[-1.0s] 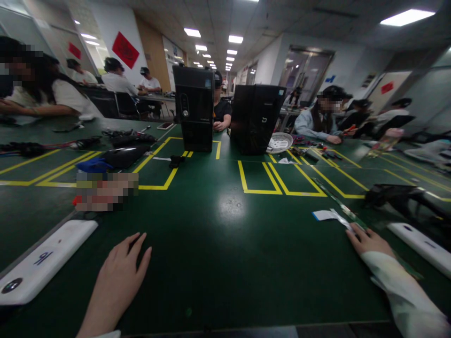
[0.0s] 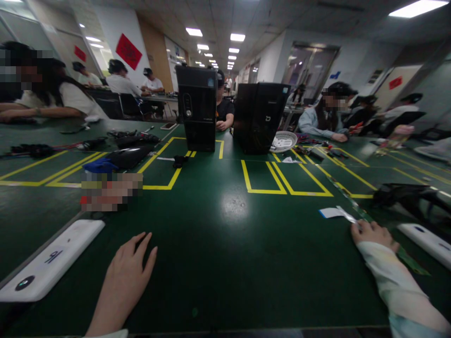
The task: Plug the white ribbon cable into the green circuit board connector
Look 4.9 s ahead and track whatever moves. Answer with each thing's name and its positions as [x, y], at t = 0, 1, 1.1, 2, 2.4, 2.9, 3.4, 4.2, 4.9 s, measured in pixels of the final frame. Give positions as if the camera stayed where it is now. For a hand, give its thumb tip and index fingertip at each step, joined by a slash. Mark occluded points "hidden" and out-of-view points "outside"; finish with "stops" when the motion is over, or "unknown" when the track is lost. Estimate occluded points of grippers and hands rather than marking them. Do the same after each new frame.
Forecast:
white ribbon cable with blue tip: [337, 212] [225, 239] [212, 246] [192, 263] stops
long green circuit board: [359, 210] [363, 213] [363, 213] [363, 213] [361, 213] [361, 213] [342, 212] [270, 208] [227, 216]
right hand: [352, 220]/[355, 222] [247, 241]/[238, 225] [234, 248]/[224, 231] [265, 216]/[265, 202] [343, 215]/[357, 218] [344, 215]/[357, 219] [333, 219]/[342, 217] [285, 231]/[277, 218] [248, 240]/[240, 227]

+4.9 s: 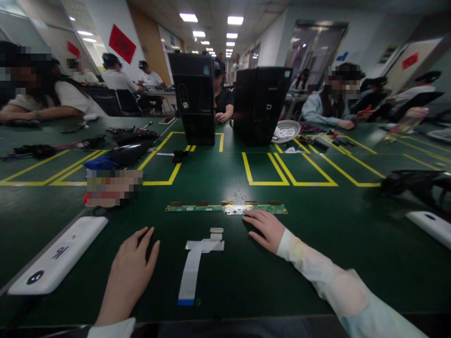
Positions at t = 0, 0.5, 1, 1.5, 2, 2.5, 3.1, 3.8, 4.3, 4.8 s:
white ribbon cable with blue tip: [194, 255] [194, 255] [211, 247] [224, 242] [223, 242] [226, 242] [215, 241] [216, 238] stops
long green circuit board: [227, 209] [222, 211] [218, 214] [216, 213] stops
left hand: [158, 243]/[153, 229] [157, 243]/[151, 229] [204, 257]/[212, 239] [223, 259]/[226, 239] [231, 256]/[234, 238] [235, 255]/[238, 238] [240, 256]/[241, 235] [241, 252]/[242, 232] stops

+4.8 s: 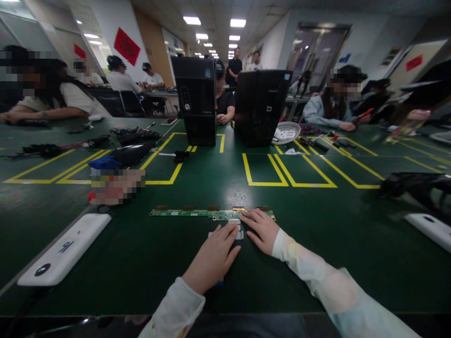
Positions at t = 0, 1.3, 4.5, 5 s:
white ribbon cable with blue tip: [214, 235] [219, 245] [370, 231] [370, 231]
long green circuit board: [213, 214] [208, 214] [387, 226] [387, 226]
left hand: [238, 248]/[242, 228] [177, 245]/[177, 229] unknown
right hand: [248, 232]/[239, 218] [242, 241]/[233, 227] unknown

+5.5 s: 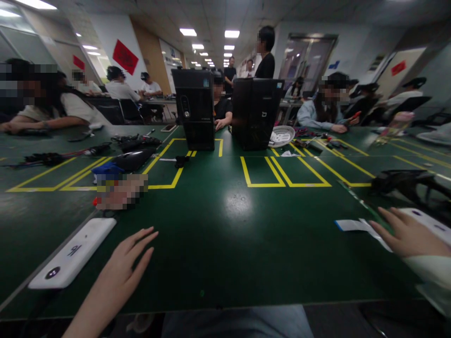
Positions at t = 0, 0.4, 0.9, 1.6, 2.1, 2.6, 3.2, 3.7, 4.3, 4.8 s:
white ribbon cable with blue tip: [363, 225] [355, 226] [354, 225] [354, 225] [357, 227] [359, 230] [319, 231] [221, 255] [190, 265] [191, 262]
left hand: [152, 250]/[159, 232] [168, 248]/[170, 234] [171, 245]/[171, 231] stops

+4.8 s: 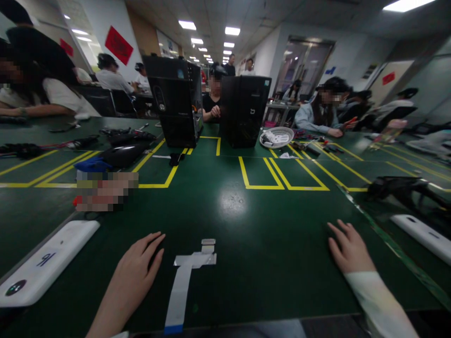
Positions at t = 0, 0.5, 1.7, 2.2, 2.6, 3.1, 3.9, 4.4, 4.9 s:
white ribbon cable with blue tip: [185, 271] [185, 271] [185, 271] [185, 271] [185, 271] [185, 271] [224, 241] [232, 232] [233, 231]
long green circuit board: [385, 238] [383, 236] [250, 214] [228, 206] [228, 204] [216, 209] [213, 206] stops
left hand: [162, 252]/[163, 236] [162, 252]/[163, 236] [162, 252]/[162, 236] [162, 252]/[162, 237] [162, 252]/[162, 236] [182, 263]/[192, 244] [238, 249]/[239, 232] [239, 252]/[238, 229] [238, 249]/[238, 228]
right hand: [331, 237]/[327, 224] [375, 237]/[378, 236] [261, 227]/[250, 219] [239, 222]/[230, 214] [254, 211]/[245, 210] [244, 222]/[234, 211] [246, 225]/[236, 215] stops

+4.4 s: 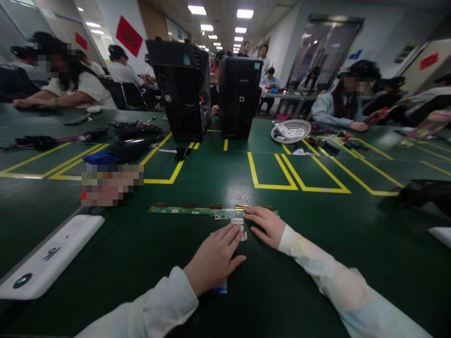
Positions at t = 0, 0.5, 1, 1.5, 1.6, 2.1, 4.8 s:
white ribbon cable with blue tip: [238, 235] [239, 234] [239, 234] [219, 245] [219, 245] [219, 245] [371, 224]
long green circuit board: [214, 212] [213, 212] [214, 212] [215, 212] [215, 212] [214, 212] [401, 230]
left hand: [246, 258]/[245, 233] [244, 255]/[245, 231] [243, 254]/[245, 231] [218, 244]/[221, 225] [206, 250]/[210, 230] [180, 261]/[185, 239] [183, 256]/[186, 235]
right hand: [252, 228]/[242, 217] [252, 228]/[241, 217] [252, 228]/[242, 217] [251, 227]/[241, 217] [251, 227]/[241, 217] [252, 227]/[242, 216] [382, 236]/[390, 236]

